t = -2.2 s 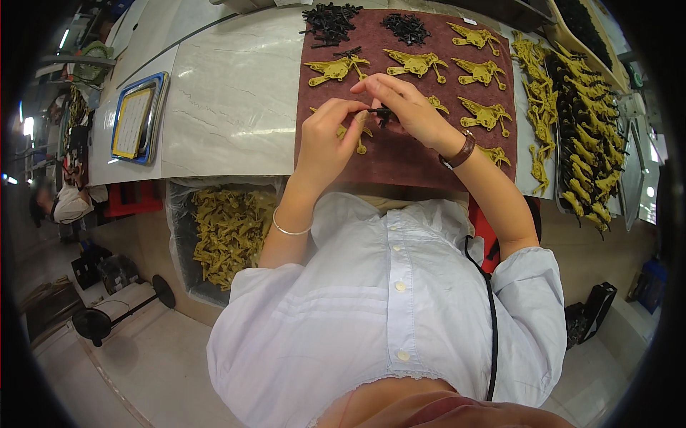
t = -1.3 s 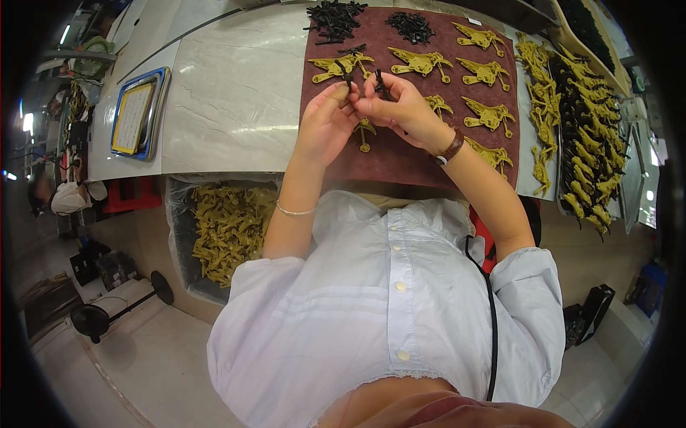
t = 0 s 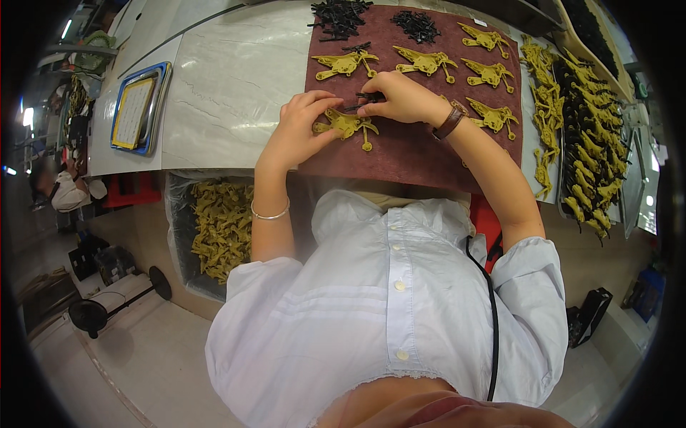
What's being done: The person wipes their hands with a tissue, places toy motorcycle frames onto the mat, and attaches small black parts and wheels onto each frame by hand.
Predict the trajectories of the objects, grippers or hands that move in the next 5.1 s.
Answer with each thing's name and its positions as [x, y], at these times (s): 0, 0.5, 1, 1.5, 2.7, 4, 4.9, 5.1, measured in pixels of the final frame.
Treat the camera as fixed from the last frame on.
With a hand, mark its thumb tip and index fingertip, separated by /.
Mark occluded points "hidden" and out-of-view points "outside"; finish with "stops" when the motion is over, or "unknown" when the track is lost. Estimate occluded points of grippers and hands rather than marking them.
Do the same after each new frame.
bunch of black toy handlebars: [372, 97] [374, 96] [372, 93] [373, 89] [422, 102] [445, 88] [437, 84] [442, 79]
left hand: [337, 129]/[339, 105] [336, 136]/[336, 112] [338, 137]/[336, 115] [338, 138]/[336, 115] [352, 123]/[346, 100] [415, 119]/[422, 99] [413, 116]/[436, 100] [414, 115]/[438, 102]
right hand: [362, 116]/[362, 96] [363, 118]/[368, 106] [360, 118]/[370, 106] [361, 112]/[371, 103] [408, 76]/[389, 98] [447, 92]/[445, 83] [441, 91]/[437, 83] [439, 83]/[436, 79]

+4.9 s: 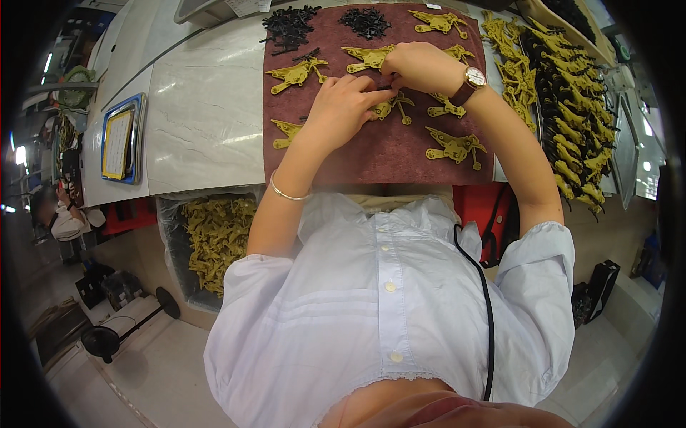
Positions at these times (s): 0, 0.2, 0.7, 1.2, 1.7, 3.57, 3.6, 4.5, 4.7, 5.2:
bunch of black toy handlebars: [392, 78] [396, 72] [413, 68] hidden hidden hidden hidden hidden hidden hidden
black toy handlebar: hidden hidden [395, 66] [377, 41] [383, 46] hidden hidden hidden hidden hidden
black toy handlebar: hidden hidden hidden hidden hidden [460, 1] [458, 2] [442, 14] stops
left hand: [371, 114]/[391, 94] [372, 113]/[394, 96] [392, 68]/[390, 52] [369, 59]/[364, 38] [371, 68]/[370, 52] [430, 28]/[425, 15] [429, 27]/[425, 13] [430, 34]/[429, 21] stops
right hand: [397, 85]/[393, 77] [393, 76]/[390, 73] [394, 36]/[370, 34] [388, 40]/[387, 39] [385, 48]/[388, 45] [464, 3]/outside [462, 1]/outside [450, 15]/[446, 15] stops

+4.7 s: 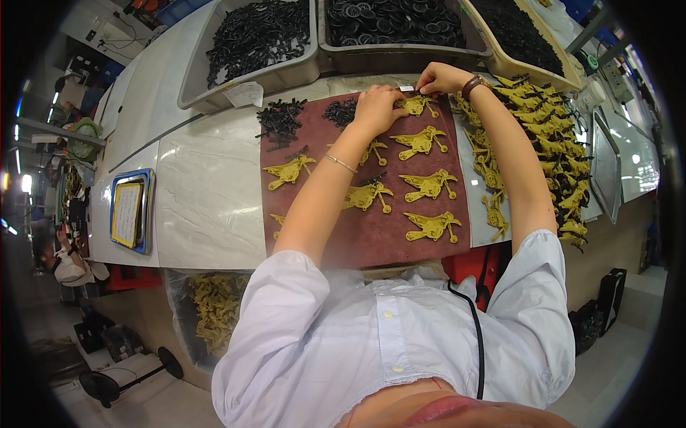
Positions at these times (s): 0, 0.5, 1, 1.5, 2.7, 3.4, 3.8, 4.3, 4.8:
bunch of black toy handlebars: hidden hidden hidden [298, 102] [370, 155] [419, 173] [419, 175] [463, 121] [438, 113]
black toy handlebar: hidden hidden hidden hidden hidden hidden hidden [457, 117] [423, 125]
black toy handlebar: hidden hidden hidden hidden hidden hidden [387, 159] [394, 139] hidden
left hand: [405, 115]/[403, 102] [406, 116]/[404, 102] [344, 94]/[334, 77] [300, 115]/[295, 102] [361, 161]/[365, 146] [417, 162]/[419, 163] [389, 163]/[393, 157] [396, 143]/[402, 136] [414, 154]/[418, 146]
right hand: [421, 93]/[418, 92] [422, 96]/[416, 92] [427, 88]/[427, 75] [426, 132]/[425, 119] [366, 132]/[347, 146] [421, 147]/[404, 158] [416, 176]/[407, 164] [463, 118]/[455, 115] [425, 120]/[425, 117]

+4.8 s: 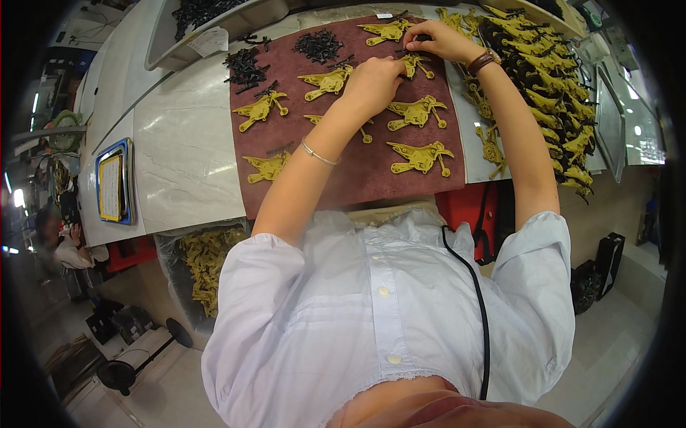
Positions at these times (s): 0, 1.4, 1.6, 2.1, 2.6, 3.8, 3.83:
bunch of black toy handlebars: [422, 40] [436, 137] [435, 141] [433, 142] [453, 148] [455, 133] [455, 133]
left hand: [397, 81]/[401, 73] [426, 99]/[427, 83] [424, 100]/[428, 84] [417, 107]/[426, 99] [445, 157]/[442, 143] [410, 169]/[425, 142] [410, 169]/[424, 142]
right hand: [408, 47]/[408, 44] [428, 136]/[423, 120] [429, 138]/[422, 122] [427, 141]/[420, 123] [431, 154]/[447, 118] [439, 140]/[441, 135] [438, 140]/[441, 136]

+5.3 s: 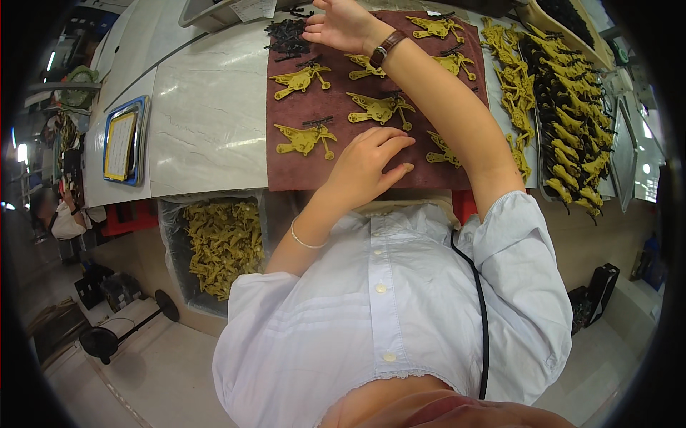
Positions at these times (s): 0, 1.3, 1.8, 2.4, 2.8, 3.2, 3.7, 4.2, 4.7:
handful of black toy wheels: hidden hidden hidden outside outside outside [361, 93] [370, 96] [369, 98]
black spoked toy wheel: hidden hidden hidden hidden hidden hidden [314, 90] [275, 96] [276, 92]
left hand: [406, 170]/[410, 143] [300, 21]/[298, 16] [303, 32]/[306, 27] [302, 35]/[304, 33] [289, 41]/[291, 35] [292, 36]/[297, 32] [309, 95]/[313, 94] [273, 95]/[271, 97] [273, 91]/[269, 93]
right hand: outside/[297, 9] outside outside outside outside outside [342, 90]/[345, 86] [358, 91]/[362, 93] [355, 93]/[355, 92]

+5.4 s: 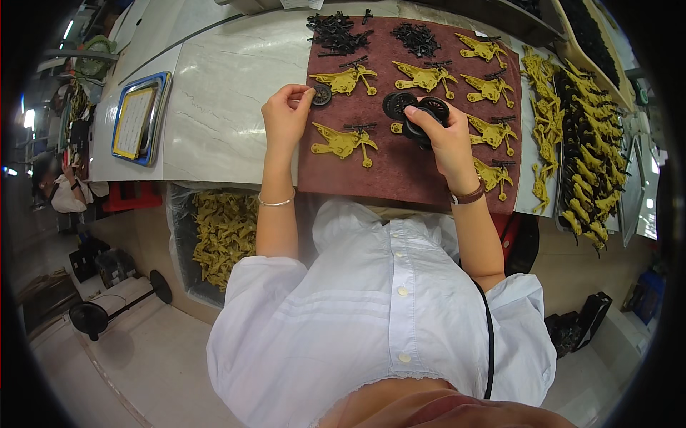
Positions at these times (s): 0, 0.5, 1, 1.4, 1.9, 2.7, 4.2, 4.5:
handful of black toy wheels: [422, 118] [420, 121] [413, 89] [380, 79] [391, 70] [376, 164] [431, 153] [453, 160]
black spoked toy wheel: [398, 105] [397, 107] [342, 102] [316, 151] stops
black spoked toy wheel: hidden hidden [386, 91] [371, 92] stops
black spoked toy wheel: hidden hidden hidden hidden hidden [364, 165] [380, 158] hidden
left hand: [313, 92]/[309, 92] [387, 111]/[384, 94] [331, 101]/[328, 89] [309, 148]/[308, 136] [314, 148]/[310, 135] [314, 151]/[313, 142] [410, 155]/[411, 136] [410, 140]/[411, 126]
right hand: [409, 112]/[409, 112] [405, 114]/[406, 114] [397, 89]/[402, 83] [376, 87]/[382, 78] [390, 79]/[394, 67] [365, 171]/[376, 163] [434, 127]/[426, 135] [449, 139]/[444, 141]

